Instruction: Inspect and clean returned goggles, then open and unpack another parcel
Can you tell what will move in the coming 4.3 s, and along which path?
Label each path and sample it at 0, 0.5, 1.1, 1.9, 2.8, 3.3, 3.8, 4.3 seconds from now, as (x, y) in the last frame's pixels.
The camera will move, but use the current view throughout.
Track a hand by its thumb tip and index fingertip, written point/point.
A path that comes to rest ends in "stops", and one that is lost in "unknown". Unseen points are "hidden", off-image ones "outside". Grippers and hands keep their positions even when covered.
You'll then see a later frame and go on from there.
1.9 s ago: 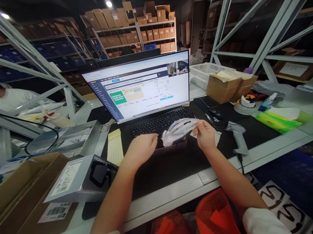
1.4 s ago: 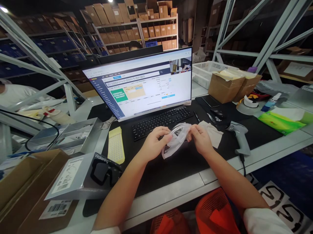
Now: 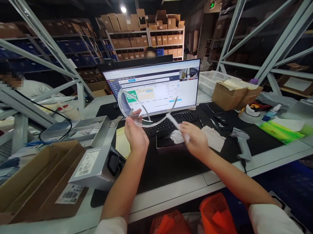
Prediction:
clear safety goggles: (137, 110) (128, 110) (141, 112) (168, 125) (156, 123) (165, 123) (163, 133) (164, 131)
pale cleaning cloth: (214, 138) (214, 138) (214, 138) (214, 138) (209, 138) (208, 102) (172, 133) (175, 133)
small white tissue wrapper: (179, 127) (166, 142) (165, 139) hidden (165, 133) stops
left hand: (125, 117)/(137, 113) (116, 118)/(130, 112) (125, 114)/(138, 113) (161, 118)/(168, 129) (155, 123)/(152, 111) (155, 126)/(158, 114) (164, 132)/(168, 116) (161, 132)/(166, 125)
right hand: (184, 135)/(178, 133) (167, 144)/(167, 144) (172, 147)/(170, 143) (190, 105)/(187, 112) (209, 131)/(211, 130) (208, 100)/(209, 105) (168, 133)/(171, 134) (170, 134)/(177, 137)

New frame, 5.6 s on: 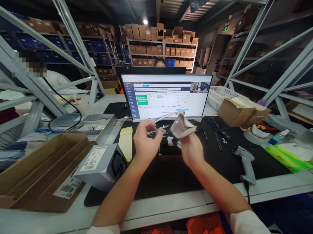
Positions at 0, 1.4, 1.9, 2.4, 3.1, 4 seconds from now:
clear safety goggles: (160, 125) (163, 123) (179, 138) (182, 141) (182, 138) (185, 137)
pale cleaning cloth: (181, 127) (232, 117) (188, 135) (188, 140) (188, 146) (184, 137)
left hand: (159, 129)/(153, 122) (156, 125)/(156, 116) (174, 136)/(177, 129) (177, 138)/(180, 132) (178, 137)/(180, 132) (178, 134)/(177, 128)
right hand: (187, 128)/(177, 124) (232, 114)/(221, 118) (188, 129)/(179, 136) unknown

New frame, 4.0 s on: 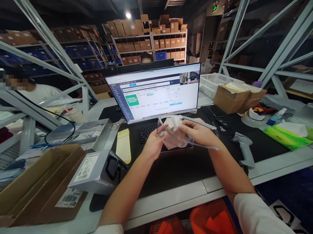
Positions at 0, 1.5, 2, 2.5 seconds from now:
clear safety goggles: (175, 133) (169, 150) (171, 146) (156, 143)
pale cleaning cloth: (175, 133) (179, 147) (183, 145) (165, 139)
right hand: (179, 126)/(183, 135) (176, 145)/(176, 149) (178, 147)/(180, 146) (159, 136)/(155, 139)

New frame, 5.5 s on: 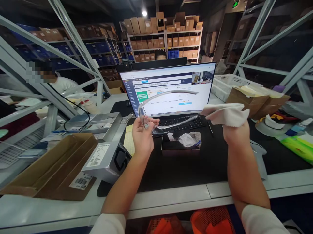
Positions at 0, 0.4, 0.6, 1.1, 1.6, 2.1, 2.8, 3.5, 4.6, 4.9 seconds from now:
clear safety goggles: (154, 114) (168, 128) (173, 129) (152, 114) (146, 109) (168, 120) (179, 136) (158, 113) (171, 128) (173, 132)
pale cleaning cloth: (226, 114) (183, 137) (187, 136) (221, 122) (216, 130) stops
small white tissue wrapper: (171, 136) (171, 136) (171, 136) (171, 136) (171, 135) (184, 111) (182, 145) (204, 117) (202, 125) (199, 126)
left hand: (156, 122)/(149, 118) (167, 132)/(168, 126) (172, 134)/(172, 127) (153, 120)/(142, 114) (149, 119)/(143, 116) (166, 122)/(172, 123) (177, 137)/(183, 134) (154, 121)/(154, 115) (164, 130)/(161, 120) (165, 132)/(160, 124)
right hand: (221, 113)/(208, 118) (172, 135)/(172, 127) (180, 130)/(176, 127) (218, 120)/(220, 120) (167, 138)/(168, 134) (187, 120)/(182, 118) (180, 126)/(173, 127) (198, 116)/(198, 119) (198, 120)/(199, 123) (195, 122)/(197, 124)

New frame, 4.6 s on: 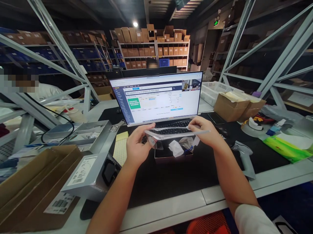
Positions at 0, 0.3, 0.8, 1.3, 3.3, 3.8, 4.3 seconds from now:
clear safety goggles: (164, 135) (166, 139) (179, 150) (140, 116) (146, 127) (156, 132) (169, 145)
small white tissue wrapper: (193, 131) (190, 132) (183, 130) (179, 119) hidden hidden hidden
white protective bag: hidden hidden hidden hidden (238, 152) (213, 155) (185, 173)
left hand: (157, 138)/(152, 127) (157, 140)/(152, 132) (173, 154)/(166, 145) (146, 127)/(150, 126) (149, 131)/(143, 123) (156, 139)/(154, 129) (172, 155)/(170, 145)
right hand: (190, 126)/(190, 129) (187, 127)/(189, 130) (182, 127)/(183, 129) (175, 130)/(173, 127) (238, 136)/(240, 140) (214, 144)/(220, 150) (180, 152)/(189, 158)

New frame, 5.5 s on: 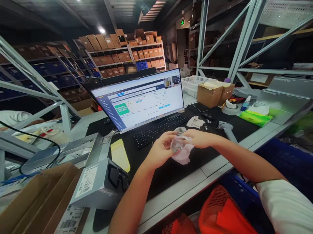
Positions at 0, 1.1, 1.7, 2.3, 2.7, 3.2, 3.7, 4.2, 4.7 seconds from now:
white protective bag: (183, 152) (173, 147) (181, 159) (205, 136) (191, 125) (188, 120) (174, 125) (162, 136) (160, 129)
gray drawstring pouch: (180, 132) (180, 132) (180, 132) (176, 127) (171, 122) (167, 146) (168, 141) hidden hidden
left hand: (182, 152)/(180, 138) (163, 138)/(166, 140) (178, 143)/(184, 145) (186, 129)/(186, 127) (164, 111)/(169, 110) (165, 144)/(169, 133) (161, 141)/(161, 126) (147, 142)/(157, 130) (145, 137)/(153, 125)
right hand: (180, 147)/(186, 148) (178, 129)/(184, 134) (175, 153)/(175, 150) (194, 124)/(194, 130) (181, 118)/(185, 125) (201, 95)/(197, 107) (188, 120)/(178, 126) (163, 132)/(156, 132) (159, 122)/(155, 127)

